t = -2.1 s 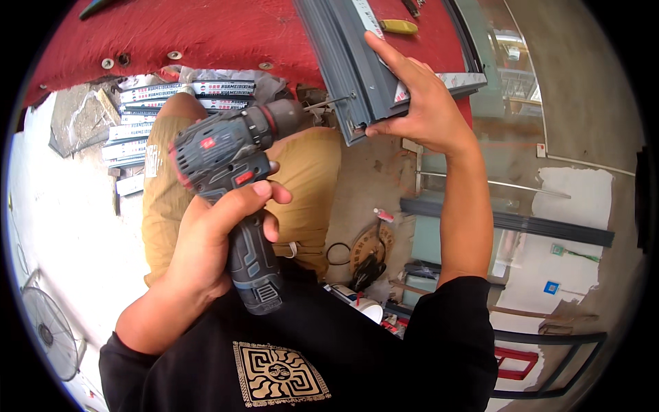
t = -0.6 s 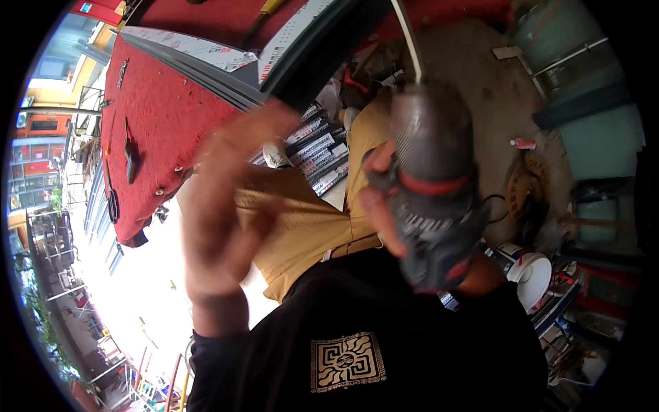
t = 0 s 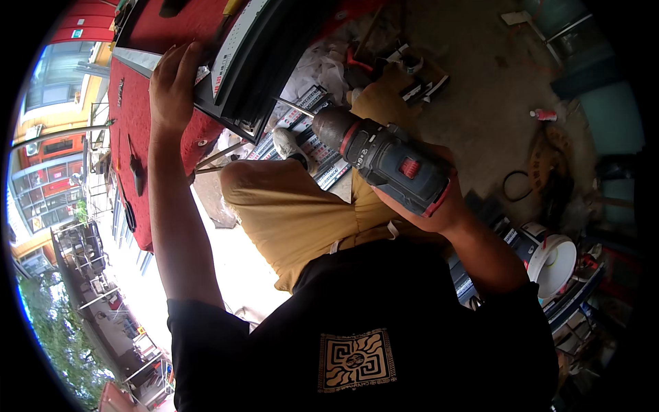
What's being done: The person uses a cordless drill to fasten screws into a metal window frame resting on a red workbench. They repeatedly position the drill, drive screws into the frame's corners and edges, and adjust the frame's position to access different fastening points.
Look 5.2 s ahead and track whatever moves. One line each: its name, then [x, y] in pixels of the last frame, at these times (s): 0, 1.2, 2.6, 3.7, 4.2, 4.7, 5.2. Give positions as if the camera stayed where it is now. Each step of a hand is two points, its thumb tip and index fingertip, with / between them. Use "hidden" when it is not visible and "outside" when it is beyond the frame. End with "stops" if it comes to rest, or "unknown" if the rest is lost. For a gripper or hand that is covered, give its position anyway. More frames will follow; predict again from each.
blue and red cordless drill: [391, 165] [387, 161] [385, 152] [394, 189] [276, 214] [241, 223] [247, 199]
dark gray metal window frame: [227, 57] [223, 60] [221, 62] [210, 66] [210, 66] [210, 66] [227, 45]
left hand: [195, 58]/[200, 42] [194, 56]/[199, 46] [200, 65]/[198, 43] [176, 119]/[178, 97] [293, 280]/[263, 203] [252, 248]/[253, 217] [255, 228]/[252, 195]
right hand: [374, 190]/[375, 161] [370, 184]/[373, 157] [390, 160]/[398, 132] [356, 198]/[348, 176] [284, 264]/[263, 207] [197, 112]/[187, 91] [226, 34]/[264, 27]

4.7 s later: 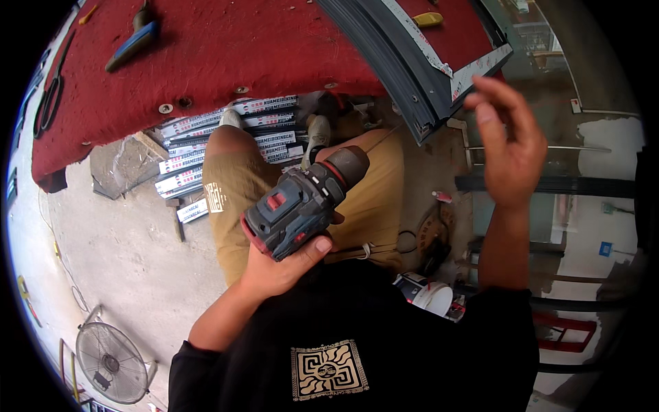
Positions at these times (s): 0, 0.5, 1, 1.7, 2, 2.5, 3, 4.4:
blue and red cordless drill: [301, 204] [328, 178] [338, 181] [357, 204] [341, 204] [346, 217] [329, 182] [321, 189]
dark gray metal window frame: [427, 51] [412, 46] [415, 50] [413, 45] [408, 47] [406, 45] [413, 44] [425, 57]
left hand: [327, 240]/[322, 202] [346, 217]/[343, 178] [347, 218]/[348, 186] [352, 217]/[348, 160] [353, 223]/[351, 173] [350, 236]/[349, 195] [362, 208]/[359, 188] [366, 207]/[354, 184]
right hand: [470, 111]/[465, 85] [443, 55]/[447, 73] [451, 64]/[460, 82] [454, 71]/[468, 89] [453, 71]/[465, 88] [448, 71]/[459, 88] [437, 56]/[449, 79] [433, 45]/[433, 69]

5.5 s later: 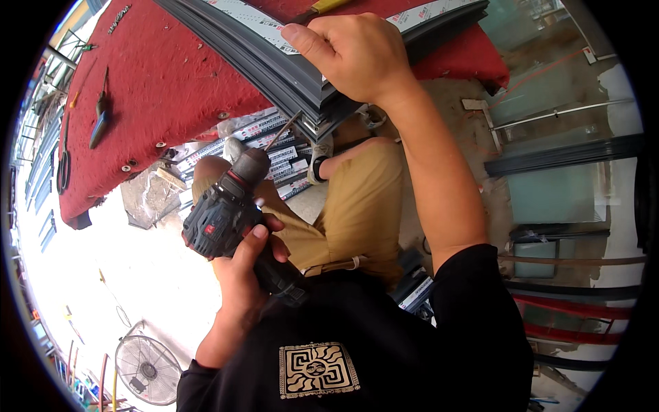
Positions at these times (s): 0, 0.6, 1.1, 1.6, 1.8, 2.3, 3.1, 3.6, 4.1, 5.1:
blue and red cordless drill: [229, 214] [233, 214] [233, 213] [230, 213] [226, 211] [216, 208] [221, 267] [412, 196] [383, 212] [378, 199]
dark gray metal window frame: [314, 46] [313, 43] [318, 42] [320, 45] [325, 49] [300, 62] [271, 43] [271, 43] [271, 43] [280, 52]
left hand: [262, 229]/[256, 202] [268, 229]/[263, 203] [269, 227]/[265, 203] [263, 227]/[261, 204] [259, 225]/[261, 204] [256, 225]/[244, 194] [259, 286]/[222, 213] [308, 202]/[295, 124] outside [305, 25]/[320, 12]
right hand: [287, 37]/[325, 54] [292, 33]/[333, 58] [299, 28]/[334, 55] [300, 28]/[337, 56] [299, 28]/[337, 57] [295, 23]/[328, 50] [287, 301]/[290, 229] [377, 241]/[390, 181] [369, 237]/[372, 198] [361, 222]/[370, 200]

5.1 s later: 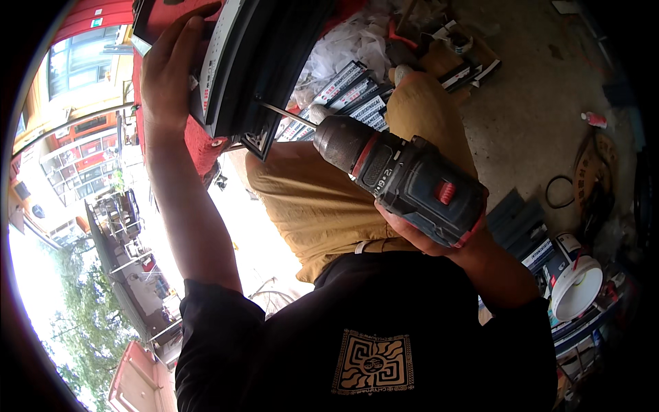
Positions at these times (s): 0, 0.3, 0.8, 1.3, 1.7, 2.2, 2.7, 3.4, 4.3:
blue and red cordless drill: [407, 180] [413, 174] [422, 169] [425, 171] [426, 165] [417, 173] [415, 176] [418, 173] [428, 166]
dark gray metal window frame: [227, 62] [230, 62] [232, 63] [233, 62] [233, 56] [227, 58] [226, 58] [231, 60] [225, 40]
left hand: [206, 38]/[215, 11] [213, 41]/[217, 13] [206, 39]/[214, 9] [201, 36]/[212, 9] [199, 29]/[210, 10] [195, 38]/[206, 13] [187, 26]/[208, 15] [199, 29]/[213, 13] [264, 102]/[284, 67]
right hand: [389, 211]/[383, 189] [390, 206]/[380, 193] [391, 222]/[384, 193] [388, 221]/[383, 192] [381, 225]/[398, 169] [379, 235]/[384, 191] [381, 231]/[380, 198] [382, 221]/[369, 199] [388, 198]/[388, 179]

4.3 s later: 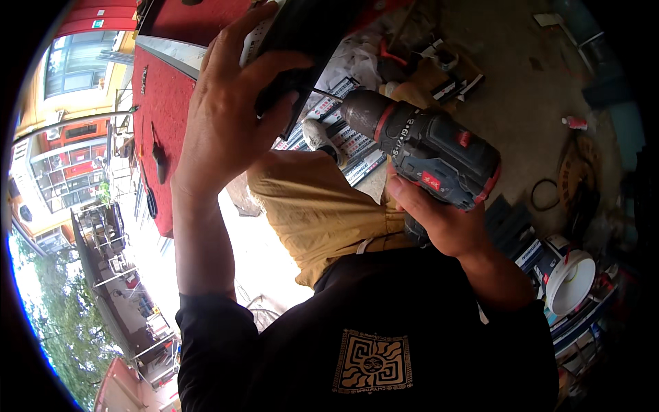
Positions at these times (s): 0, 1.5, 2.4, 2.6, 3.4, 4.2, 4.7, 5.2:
blue and red cordless drill: [430, 149] [431, 149] [425, 145] [426, 145] [422, 146] [431, 142] [489, 156] [287, 234]
dark gray metal window frame: [252, 36] [266, 43] [258, 49] [257, 50] [257, 50] [255, 54] [234, 54] [234, 54]
left hand: [287, 92]/[313, 59] [288, 85]/[301, 69] [268, 107]/[305, 26] [269, 109]/[308, 29] [271, 107]/[314, 31] [289, 93]/[295, 31] [235, 139]/[210, 97] [312, 303]/[292, 212]
right hand: [397, 179]/[396, 163] [401, 188]/[405, 169] [399, 182]/[402, 173] [395, 191]/[405, 163] [394, 183]/[399, 163] [403, 184]/[406, 139] [430, 185]/[429, 170] [294, 288]/[264, 197]

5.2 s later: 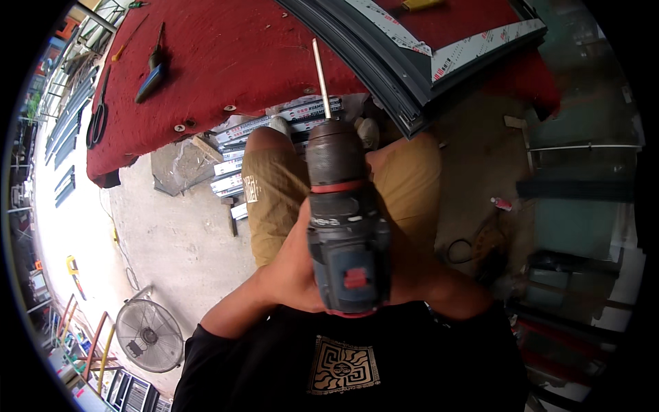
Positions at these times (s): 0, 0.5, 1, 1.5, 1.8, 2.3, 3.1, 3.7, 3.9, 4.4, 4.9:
blue and red cordless drill: [345, 227] [290, 203] [313, 192] [331, 177] [334, 179] [341, 188] [331, 172] [327, 173] [323, 172] [328, 176] [337, 182]
dark gray metal window frame: [422, 46] [422, 46] [427, 18] [431, 31] [430, 31] [426, 29] [422, 30] [418, 32] stops
left hand: [358, 306]/[346, 205] [310, 268]/[307, 209] [332, 225]/[328, 192] [342, 209]/[344, 185] [346, 209]/[345, 186] [351, 224]/[342, 177] [342, 209]/[336, 176] [343, 218]/[329, 179] [346, 217]/[323, 167] [348, 219]/[314, 168] [350, 225]/[323, 172]
right hand: [331, 289]/[337, 178] [449, 52]/[437, 26] [450, 13]/[446, 16] [452, 13]/[446, 18] [453, 13]/[448, 19] [452, 13]/[447, 18] [452, 13]/[447, 18] [451, 13]/[445, 17] [450, 12]/[445, 16] [450, 13]/[445, 18] [450, 18]/outside

